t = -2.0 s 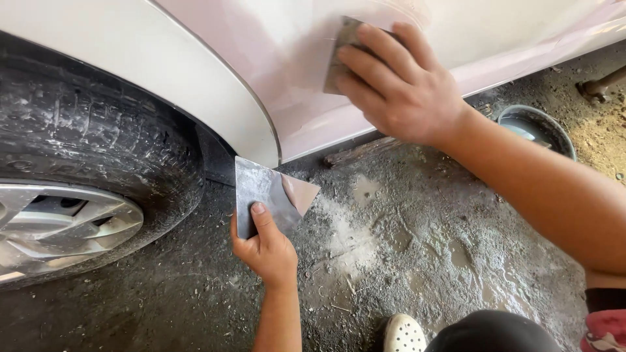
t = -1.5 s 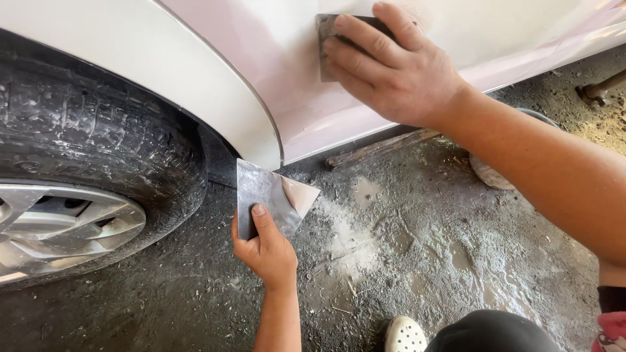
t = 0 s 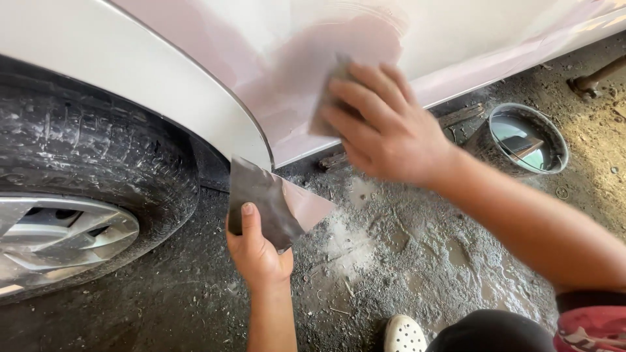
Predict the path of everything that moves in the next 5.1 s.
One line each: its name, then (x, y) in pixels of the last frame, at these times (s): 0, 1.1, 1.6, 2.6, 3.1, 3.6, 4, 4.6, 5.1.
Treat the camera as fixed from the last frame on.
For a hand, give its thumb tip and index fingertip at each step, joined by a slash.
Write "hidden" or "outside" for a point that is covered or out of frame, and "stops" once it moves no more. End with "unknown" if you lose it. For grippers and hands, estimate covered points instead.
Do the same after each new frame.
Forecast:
wide trapezoid metal putty blade: (272, 203) (287, 205) (285, 202) (281, 221) (289, 211) (223, 224) (212, 212) (206, 180) (199, 184)
small rectangular metal spreader: (335, 98) (406, 105) (357, 194) (345, 212) (329, 204) (330, 220) (339, 179) (315, 130) (309, 118)
left hand: (245, 205)/(244, 188) (267, 206)/(268, 195) (267, 205)/(268, 190) (261, 218)/(262, 204) (285, 221)/(281, 212) (205, 243)/(185, 229) (193, 222)/(168, 202) (181, 191)/(170, 181) (175, 192)/(167, 181)
right hand: (347, 133)/(326, 106) (401, 124)/(403, 100) (362, 216)/(338, 192) (354, 237)/(329, 218) (341, 236)/(323, 216) (340, 220)/(314, 217) (352, 165)/(323, 169) (339, 109)/(310, 108) (332, 98)/(307, 108)

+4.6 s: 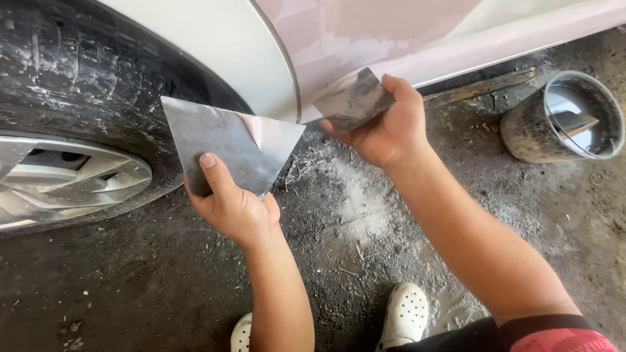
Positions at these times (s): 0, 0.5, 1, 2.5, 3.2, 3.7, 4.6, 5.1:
wide trapezoid metal putty blade: (230, 147) (222, 151) (227, 151) (248, 155) (269, 157) (298, 164) (271, 161) (268, 163)
small rectangular metal spreader: (354, 101) (348, 85) (375, 94) (399, 85) (402, 74) (379, 164) (405, 101) (403, 77)
left hand: (203, 158)/(192, 144) (196, 158)/(189, 144) (202, 160)/(192, 143) (231, 161)/(213, 141) (252, 161)/(236, 140) (274, 164)/(270, 145) (259, 170)/(239, 153) (252, 169)/(237, 155)
right hand: (386, 77)/(351, 74) (380, 64)/(348, 73) (409, 77)/(376, 71) (447, 71)/(401, 73) (451, 53)/(400, 60) (383, 191)/(361, 165) (430, 101)/(409, 93) (428, 65)/(410, 65)

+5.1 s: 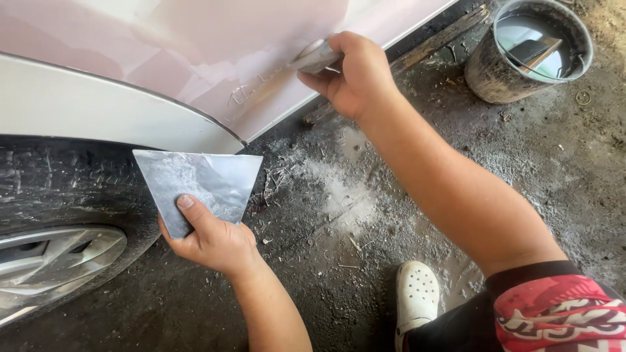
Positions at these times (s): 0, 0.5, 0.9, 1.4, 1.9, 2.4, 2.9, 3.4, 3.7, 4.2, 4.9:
wide trapezoid metal putty blade: (201, 187) (200, 187) (203, 183) (207, 183) (210, 182) (211, 178) (209, 180) (211, 177) (221, 178) (207, 199) (197, 202)
small rectangular metal spreader: (318, 57) (348, 54) (366, 28) (359, 27) (358, 49) (362, 8) (342, 61) (331, 27) (364, 52) (286, 148) (256, 195)
left hand: (180, 199)/(169, 188) (181, 199)/(173, 186) (183, 196)/(176, 184) (188, 195)/(181, 184) (189, 192)/(182, 179) (191, 190)/(184, 179) (189, 190)/(182, 178) (191, 189)/(186, 177) (194, 188)/(192, 174) (177, 216)/(171, 196) (173, 218)/(164, 208)
right hand: (336, 37)/(322, 42) (371, 43)/(355, 40) (394, 13)/(378, 13) (377, 6)/(364, 12) (379, 38)/(365, 35) outside (364, 53)/(351, 47) (347, 3)/(340, 6) (375, 76)/(370, 36) (311, 161)/(271, 161) (282, 216)/(248, 218)

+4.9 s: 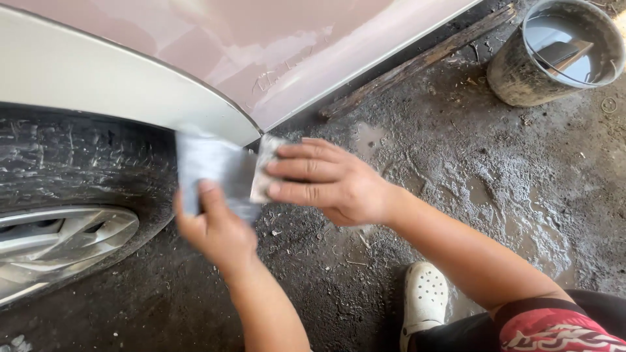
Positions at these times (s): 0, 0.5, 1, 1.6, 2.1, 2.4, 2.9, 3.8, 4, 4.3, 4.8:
wide trapezoid metal putty blade: (215, 176) (226, 175) (214, 180) (215, 188) (172, 195) (171, 194) (168, 194) (158, 200) (155, 200) (149, 202) (151, 202)
small rectangular metal spreader: (275, 170) (268, 182) (304, 130) (277, 174) (421, 22) (418, 10) (396, 16) (301, 59) (273, 81) (254, 104) (249, 132)
left hand: (192, 190)/(182, 181) (213, 182)/(215, 168) (187, 199)/(175, 178) (216, 193)/(213, 178) (156, 220)/(146, 198) (152, 218)/(148, 197) (148, 219)/(144, 202) (137, 225)/(134, 208) (134, 227)/(131, 210) (127, 228)/(127, 209) (128, 226)/(130, 210)
right hand: (299, 193)/(268, 192) (300, 203)/(260, 201) (326, 146)/(295, 139) (302, 184)/(272, 182) (422, 29)/(419, 8) (416, 17)/outside (385, 25)/outside (292, 88)/(304, 45) (270, 106)/(274, 65) (259, 125)/(251, 84) (250, 148)/(238, 118)

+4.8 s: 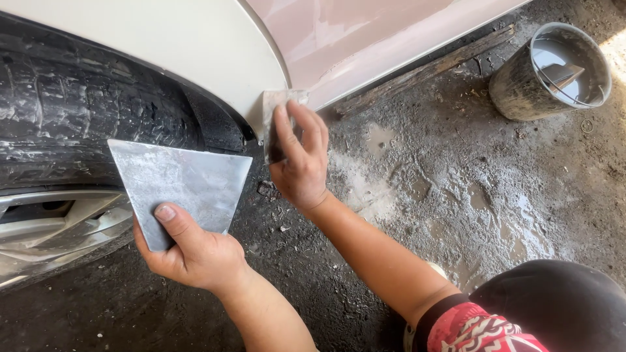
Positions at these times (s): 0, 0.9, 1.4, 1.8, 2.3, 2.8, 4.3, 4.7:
wide trapezoid metal putty blade: (181, 187) (281, 174) (254, 175) (259, 180) (270, 174) (230, 180) (234, 174) (239, 174)
small rectangular metal spreader: (283, 122) (319, 149) (317, 172) (324, 169) (311, 186) (404, 96) (436, 35) (454, 26)
left hand: (159, 211)/(154, 195) (266, 182)/(258, 166) (234, 180)/(234, 173) (226, 188)/(226, 171) (257, 181)/(258, 158) (212, 214)/(194, 180) (208, 192)/(213, 178) (211, 190)/(214, 175)
right hand: (278, 140)/(279, 107) (335, 172)/(314, 157) (336, 194)/(317, 183) (343, 182)/(317, 165) (328, 213)/(301, 204) (410, 119)/(407, 98) (426, 59)/(433, 33) (445, 48)/(476, 5)

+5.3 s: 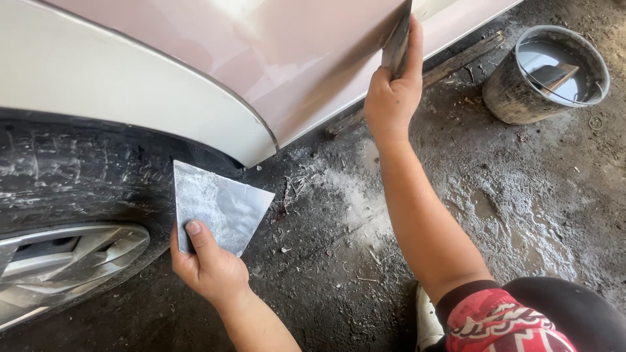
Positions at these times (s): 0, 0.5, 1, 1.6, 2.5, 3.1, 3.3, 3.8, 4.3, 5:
wide trapezoid metal putty blade: (218, 205) (215, 206) (213, 206) (228, 199) (218, 208) (212, 210) (209, 210) (246, 198) (240, 201) (237, 203)
small rectangular metal spreader: (397, 41) (348, 69) (339, 121) (428, 32) (343, 73) (281, 125) (268, 142) (287, 198) (441, 37) (375, 50)
left hand: (189, 225)/(194, 208) (186, 227)/(192, 208) (184, 224)/(191, 208) (201, 217)/(205, 201) (188, 226)/(195, 208) (182, 228)/(192, 212) (180, 227)/(189, 211) (226, 205)/(227, 191) (214, 209)/(212, 191) (212, 213)/(210, 199)
right hand: (389, 69)/(411, 23) (338, 98)/(358, 47) (341, 131)/(338, 80) (419, 56)/(444, 7) (340, 106)/(352, 49) (287, 149)/(276, 105) (265, 154)/(258, 127) (311, 214)/(278, 199) (439, 61)/(436, 39) (369, 81)/(384, 32)

